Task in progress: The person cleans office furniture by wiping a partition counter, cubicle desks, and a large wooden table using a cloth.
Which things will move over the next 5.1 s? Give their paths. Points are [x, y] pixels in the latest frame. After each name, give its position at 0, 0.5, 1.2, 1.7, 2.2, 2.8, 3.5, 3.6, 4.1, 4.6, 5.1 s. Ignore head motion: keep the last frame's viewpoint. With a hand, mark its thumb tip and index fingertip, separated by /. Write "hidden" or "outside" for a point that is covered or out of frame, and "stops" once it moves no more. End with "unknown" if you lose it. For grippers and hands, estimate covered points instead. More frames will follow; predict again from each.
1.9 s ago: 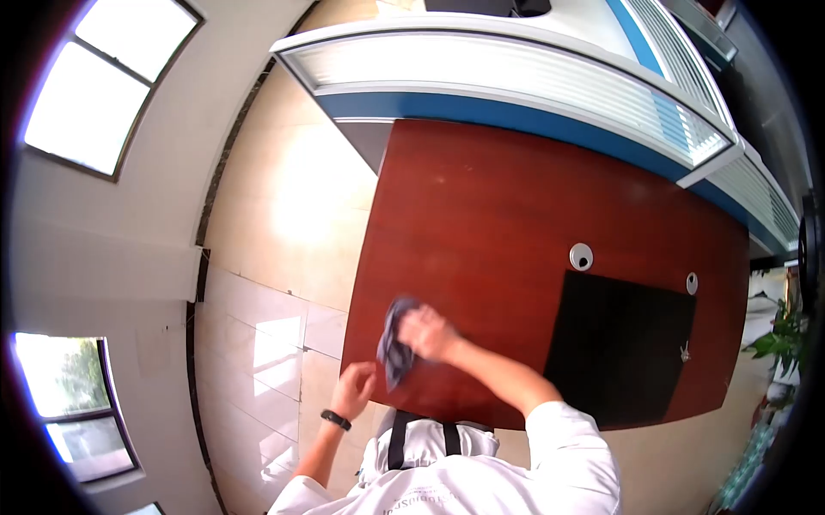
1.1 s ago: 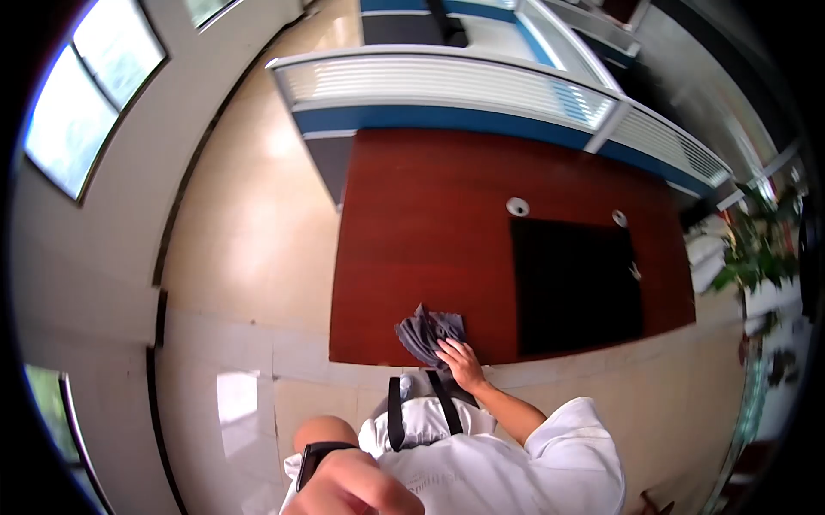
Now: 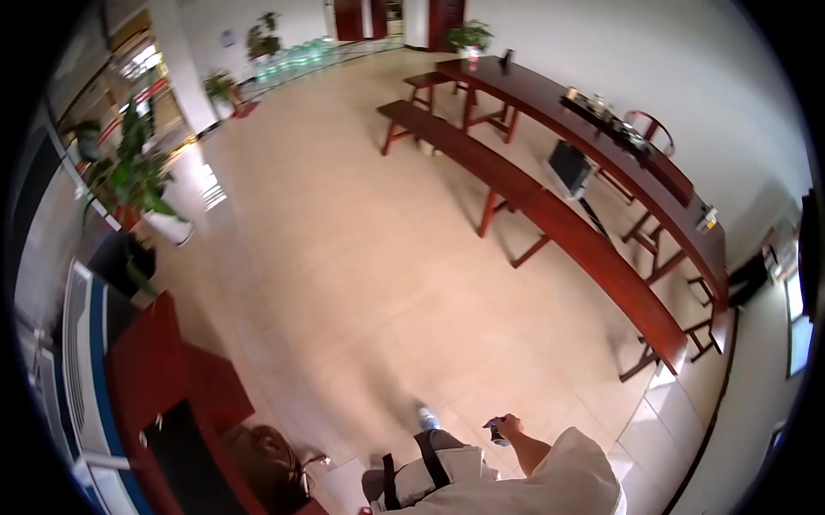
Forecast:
gray cloth: [496, 431] [484, 414] [430, 301] [403, 158] [398, 171] [376, 124] [391, 92] [399, 83] [455, 57] [461, 70] [457, 77]
left hand: [365, 492]/[367, 496] [357, 414]/[355, 419] [332, 225]/[334, 229] [313, 241]/[314, 244] [316, 168]/[315, 172] [328, 112]/[328, 115] [357, 88]/[356, 89] [368, 80]/[367, 81] [422, 61]/[424, 62] [451, 69]/[459, 69] [450, 75]/[454, 76]
right hand: [493, 420]/[500, 421] [485, 411]/[487, 413] [430, 295]/[433, 301] [406, 157]/[409, 162] [396, 165]/[399, 172] [376, 121]/[377, 126] [397, 90]/[399, 92] [405, 82]/[407, 84] [443, 60]/[448, 59] [446, 70]/[453, 70] [447, 73]/[450, 74]

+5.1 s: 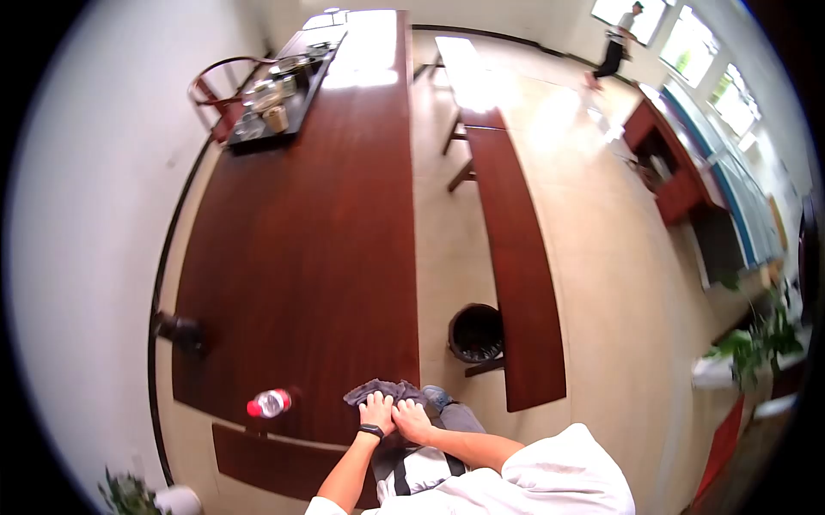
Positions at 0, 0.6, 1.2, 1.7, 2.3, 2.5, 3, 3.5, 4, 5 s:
gray cloth: [385, 393] [379, 400] [387, 409] [384, 382] [377, 365] [385, 392] [388, 424] [388, 423] [388, 424] [381, 410]
left hand: [393, 414]/[389, 401] [387, 422]/[382, 415] [406, 431]/[392, 413] [397, 390]/[391, 382] [376, 382]/[371, 372] [381, 412]/[375, 396] [389, 448]/[382, 431] [391, 446]/[383, 431] [388, 446]/[383, 428] [311, 432]/[299, 429]
right hand: [400, 421]/[397, 412] [391, 429]/[391, 421] [404, 435]/[402, 423] [393, 406]/[391, 393] [380, 390]/[381, 382] [388, 421]/[388, 411] [395, 452]/[393, 440] [396, 451]/[395, 442] [393, 450]/[394, 441] [371, 428]/[388, 403]

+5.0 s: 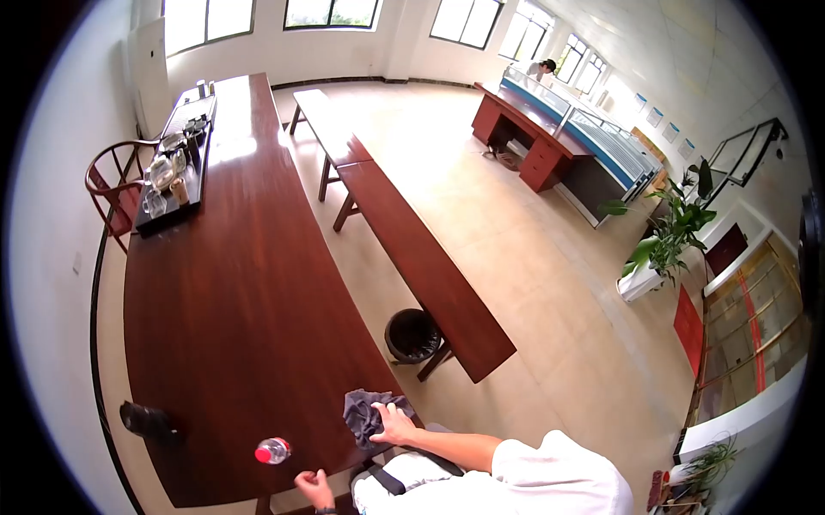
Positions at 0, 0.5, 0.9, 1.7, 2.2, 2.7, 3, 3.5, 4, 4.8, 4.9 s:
gray cloth: [371, 416] [341, 425] [382, 426] [286, 443] [314, 432] [327, 443] [288, 465] [190, 488] [192, 486] [282, 427] [282, 426]
clear water bottle with red cap: [272, 451] [285, 414] [322, 369] stops
left hand: [320, 470]/[308, 474] [298, 434]/[268, 413] [330, 387]/[309, 368] [295, 455]/[284, 440] [337, 439]/[319, 422] [338, 450]/[327, 436] [293, 466]/[278, 458] [202, 490]/[186, 482] [201, 479]/[186, 470] [202, 413]/[185, 392] [165, 406]/[138, 385]
right hand: [372, 437]/[374, 407] [356, 442]/[342, 423] [394, 441]/[390, 421] [299, 465]/[284, 447] [401, 426]/[399, 423] [411, 418]/[407, 415] [401, 429]/[398, 424] [394, 445]/[395, 442] [359, 459]/[359, 455] [300, 449]/[299, 418] [282, 450]/[273, 420]

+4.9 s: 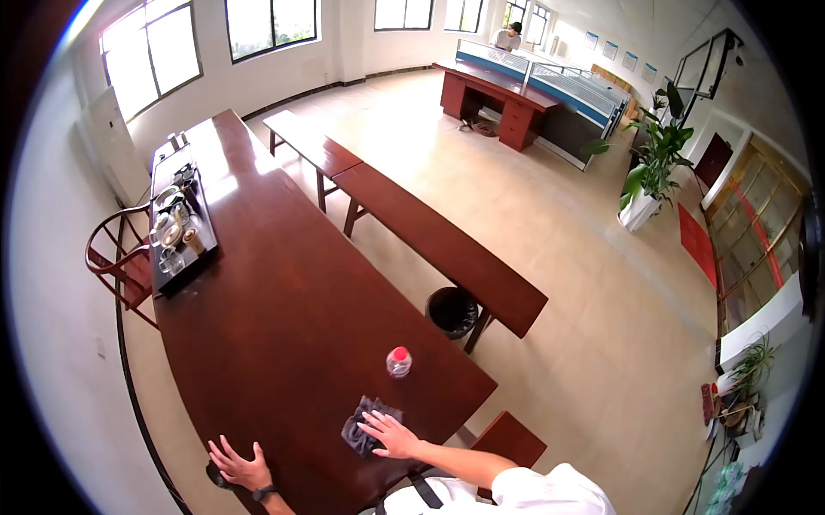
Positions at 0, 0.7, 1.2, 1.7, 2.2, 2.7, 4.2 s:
gray cloth: [370, 426] [283, 445] [316, 438] [249, 438] [370, 428] [415, 425] [285, 498]
dark tumbler with strap: [226, 475] [226, 494] [219, 505] [216, 506] [254, 468] [287, 459] [278, 461]
left hand: [252, 449]/[220, 438] [223, 502]/[209, 494] [216, 513]/[202, 506] outside/[200, 508] [252, 476]/[242, 464] [285, 460]/[277, 448] outside
right hand: [375, 449]/[361, 424] [277, 460]/[265, 442] [321, 448]/[305, 435] [248, 452]/[236, 436] [364, 438]/[359, 420] [400, 433]/[402, 415] [279, 514]/[275, 497]

